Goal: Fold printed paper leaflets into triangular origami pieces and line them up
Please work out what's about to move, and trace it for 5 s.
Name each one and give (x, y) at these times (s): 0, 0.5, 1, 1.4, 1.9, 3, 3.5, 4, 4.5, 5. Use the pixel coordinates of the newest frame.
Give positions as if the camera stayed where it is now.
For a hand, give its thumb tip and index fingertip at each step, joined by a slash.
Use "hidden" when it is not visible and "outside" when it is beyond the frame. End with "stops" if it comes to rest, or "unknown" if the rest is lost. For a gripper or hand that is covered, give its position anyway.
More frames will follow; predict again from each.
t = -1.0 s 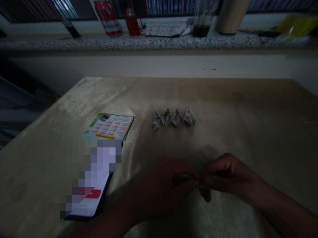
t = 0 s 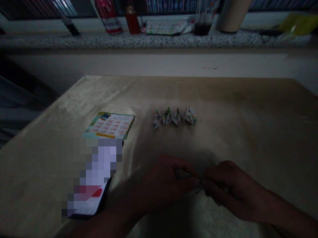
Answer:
folded printed paper leaflet: (191, 182) (191, 189) (193, 185) (191, 184) (191, 161) (182, 160) (183, 162) (186, 156) (193, 168) (193, 165)
left hand: (202, 184)/(202, 187) (203, 188)/(206, 190) (198, 177)/(198, 185) (197, 174)/(196, 181) (192, 152)/(188, 156) (200, 169)/(193, 170) (203, 173)/(195, 176) (188, 151)/(185, 153) (194, 162)/(195, 159) (201, 178)/(201, 159)
right hand: (200, 188)/(215, 202) (201, 194)/(216, 214) (200, 185)/(207, 197) (205, 172)/(207, 189) (194, 176)/(197, 181) (201, 167)/(201, 167) (203, 173)/(205, 185) (201, 173)/(203, 180) (198, 170)/(205, 178) (201, 180)/(194, 185)

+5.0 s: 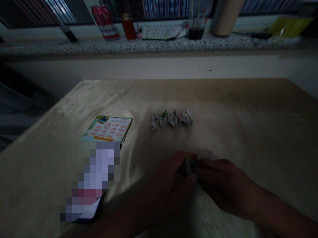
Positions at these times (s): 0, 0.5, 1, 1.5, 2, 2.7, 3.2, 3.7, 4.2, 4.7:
folded printed paper leaflet: (190, 165) (203, 164) (202, 161) (196, 171) (194, 170) (192, 174) (191, 175) (191, 162) (200, 181) (199, 191)
left hand: (197, 178)/(198, 160) (193, 170)/(202, 159) (191, 166)/(198, 166) (206, 212)/(193, 147) (205, 189)/(197, 169) (198, 169)/(194, 170) (197, 166)/(195, 170) (189, 158)/(185, 161) (200, 173)/(196, 178) (199, 181)/(193, 186)
right hand: (198, 180)/(191, 185) (209, 169)/(192, 174) (225, 167)/(200, 171) (208, 185)/(193, 182) (197, 185)/(196, 188) (196, 171)/(202, 177) (195, 173)/(200, 177) (192, 172)/(191, 166) (197, 168)/(197, 173) (196, 179)/(196, 185)

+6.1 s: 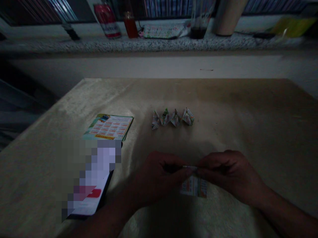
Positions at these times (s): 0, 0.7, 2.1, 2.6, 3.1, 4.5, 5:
folded printed paper leaflet: (194, 182) (197, 172) (195, 180) (190, 181) (194, 190) (193, 177) (193, 172)
left hand: (190, 172)/(192, 176) (198, 174)/(193, 167) (197, 173)/(194, 165) (193, 176)/(192, 174) (194, 177)/(198, 179) (192, 170)/(191, 173) (197, 175)/(194, 167)
right hand: (194, 174)/(195, 178) (197, 167)/(199, 170) (196, 169)/(197, 174) (192, 176)/(193, 178) (196, 178)/(196, 184) (195, 171)/(193, 173) (197, 166)/(198, 169)

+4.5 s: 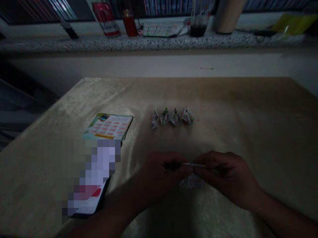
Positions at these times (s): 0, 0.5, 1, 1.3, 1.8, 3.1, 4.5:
folded printed paper leaflet: (192, 177) (193, 171) (193, 160) (197, 155) (193, 159) (192, 173) (193, 170)
left hand: (192, 169)/(191, 172) (196, 174)/(194, 166) (184, 162)/(189, 153) (185, 156)/(191, 152) (197, 174)/(197, 166) (190, 177)/(189, 181) (191, 170)/(189, 167)
right hand: (195, 170)/(193, 172) (197, 165)/(198, 168) (206, 166)/(200, 165) (211, 166)/(202, 169) (196, 171)/(197, 174) (194, 172)/(198, 177) (195, 168)/(196, 174)

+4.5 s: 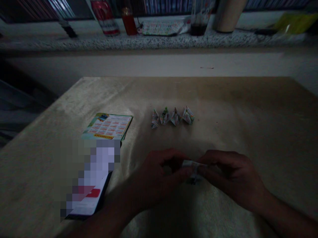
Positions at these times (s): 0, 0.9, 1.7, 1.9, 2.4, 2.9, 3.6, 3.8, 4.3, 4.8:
folded printed paper leaflet: (193, 171) (193, 164) (198, 189) (192, 174) (188, 164) (188, 161) (189, 160) (189, 160) (188, 160) (190, 163)
left hand: (191, 170)/(189, 168) (189, 163)/(187, 164) (193, 175)/(195, 182) (189, 163)/(187, 164) (180, 159)/(182, 148) (182, 170)/(187, 161) (183, 163)/(186, 163) (182, 164)/(183, 163) (179, 158)/(180, 161) (182, 153)/(178, 155)
right hand: (196, 168)/(196, 174) (196, 167)/(195, 166) (195, 176)/(189, 176) (200, 166)/(192, 160) (200, 166)/(193, 165) (198, 167)/(197, 171) (198, 163)/(192, 161) (199, 160)/(195, 160) (197, 160)/(194, 159) (194, 153)/(196, 159)

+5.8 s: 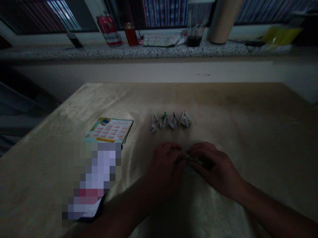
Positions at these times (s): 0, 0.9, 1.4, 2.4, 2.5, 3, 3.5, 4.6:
folded printed paper leaflet: (192, 164) (196, 166) (192, 170) (199, 165) (198, 164) (199, 168) (199, 167) (197, 165)
left hand: (182, 160)/(185, 160) (192, 170)/(191, 170) (189, 172)/(189, 171) (194, 168)/(194, 171) (193, 167)/(194, 172) (195, 177)/(190, 181) (195, 175)/(188, 180) (186, 166)/(191, 153)
right hand: (189, 162)/(189, 157) (198, 164)/(201, 179) (195, 173)/(195, 183) (195, 168)/(192, 170) (194, 169)/(192, 172) (195, 176)/(199, 182) (195, 172)/(197, 178) (197, 167)/(195, 170)

